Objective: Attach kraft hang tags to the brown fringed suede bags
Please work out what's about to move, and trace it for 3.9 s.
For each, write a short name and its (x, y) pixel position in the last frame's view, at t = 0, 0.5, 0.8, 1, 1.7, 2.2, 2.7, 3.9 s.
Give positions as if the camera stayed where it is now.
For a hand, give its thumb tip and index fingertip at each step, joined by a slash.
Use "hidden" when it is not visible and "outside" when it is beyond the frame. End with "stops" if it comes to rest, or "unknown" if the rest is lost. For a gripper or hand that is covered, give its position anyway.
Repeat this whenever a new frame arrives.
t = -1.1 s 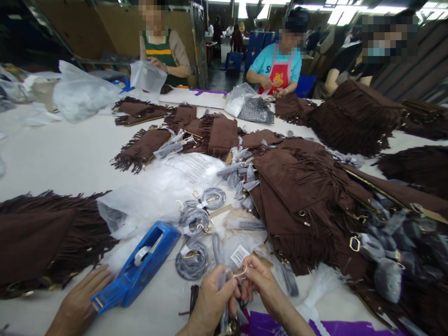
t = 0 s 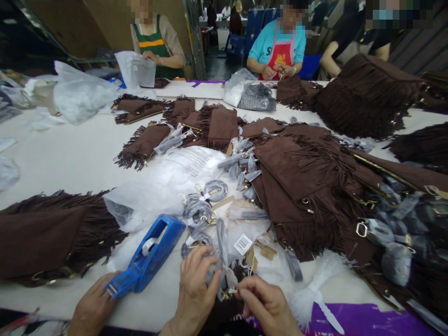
brown fringed suede bag: (223, 314) (226, 316) (228, 317) (228, 318) (227, 321) stops
left hand: (217, 269)/(217, 262) (226, 287)/(228, 290) (227, 290)/(233, 291) (227, 291)/(233, 290) (227, 292)/(231, 286) (227, 294)/(231, 287) (227, 284)/(232, 290) (233, 304)/(235, 301)
right hand: (243, 288)/(238, 297) (242, 283)/(235, 286) (242, 283)/(237, 288) (243, 285)/(238, 288) (248, 287)/(239, 288) (245, 289)/(235, 289) (239, 287)/(234, 292) (241, 298)/(243, 304)

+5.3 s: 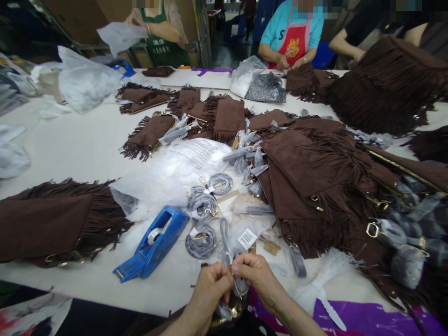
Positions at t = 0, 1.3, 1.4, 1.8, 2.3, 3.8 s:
kraft hang tag with string: (251, 252) (251, 256) (252, 256) (256, 257) (257, 253) (232, 295)
left hand: (235, 276)/(231, 286) (225, 270)/(223, 273) (225, 269)/(221, 272) (225, 266)/(222, 271) (227, 265)/(222, 270) (226, 312)/(247, 303)
right hand: (232, 268)/(234, 274) (255, 292)/(240, 285) (254, 286)/(245, 286) (266, 279)/(266, 287) (263, 290)/(246, 275) (239, 288)/(244, 302)

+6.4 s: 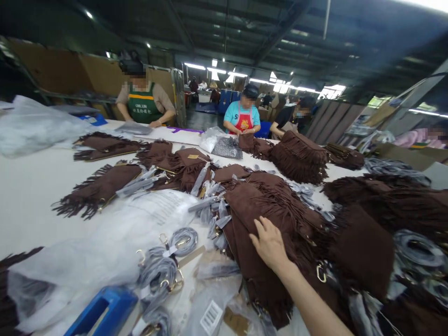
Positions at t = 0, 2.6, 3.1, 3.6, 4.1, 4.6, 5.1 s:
brown fringed suede bag: (260, 219) hidden outside outside outside stops
kraft hang tag with string: (237, 322) (235, 323) (230, 329) (237, 318) (224, 317) (239, 302) (234, 315)
right hand: (257, 233)/(257, 221) outside/(238, 324) outside/(237, 324) (244, 320)/(252, 335) (230, 319)/(232, 327) (244, 308)/(247, 311) (249, 322)/(255, 319)

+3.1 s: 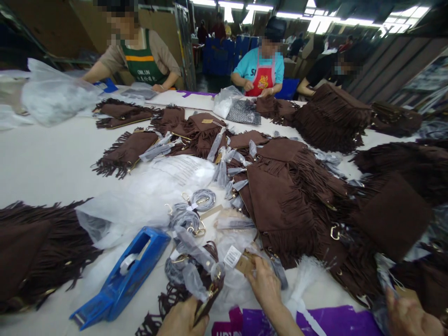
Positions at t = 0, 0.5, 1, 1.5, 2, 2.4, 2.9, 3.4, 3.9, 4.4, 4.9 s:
brown fringed suede bag: (190, 301) (189, 308) (187, 319) (187, 319) (187, 319) (187, 319) (187, 319) (187, 319) (187, 309) stops
kraft hang tag with string: (246, 264) (254, 256) (245, 253) (259, 244) (253, 253) (226, 260) hidden hidden hidden hidden hidden
right hand: (253, 273)/(251, 262) (259, 259)/(266, 269) (250, 256)/(251, 261) (261, 250)/(263, 252) (265, 260)/(269, 259) (224, 283)/(218, 266) (225, 282)/(219, 258) (234, 271)/(228, 276) (243, 282)/(240, 291) (243, 278)/(239, 288) (236, 280)/(232, 289)

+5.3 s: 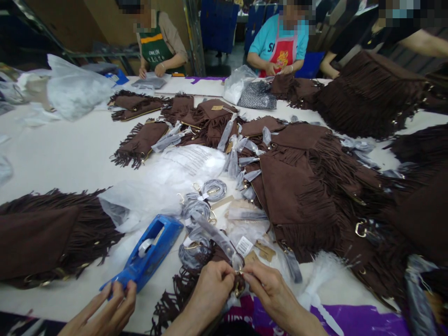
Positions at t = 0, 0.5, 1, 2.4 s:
left hand: (230, 277)/(236, 285) (231, 275)/(234, 282) (220, 264)/(221, 272) (229, 272)/(229, 273)
right hand: (245, 275)/(244, 285) (247, 273)/(244, 283) (239, 272)/(233, 280) (244, 265)/(241, 273)

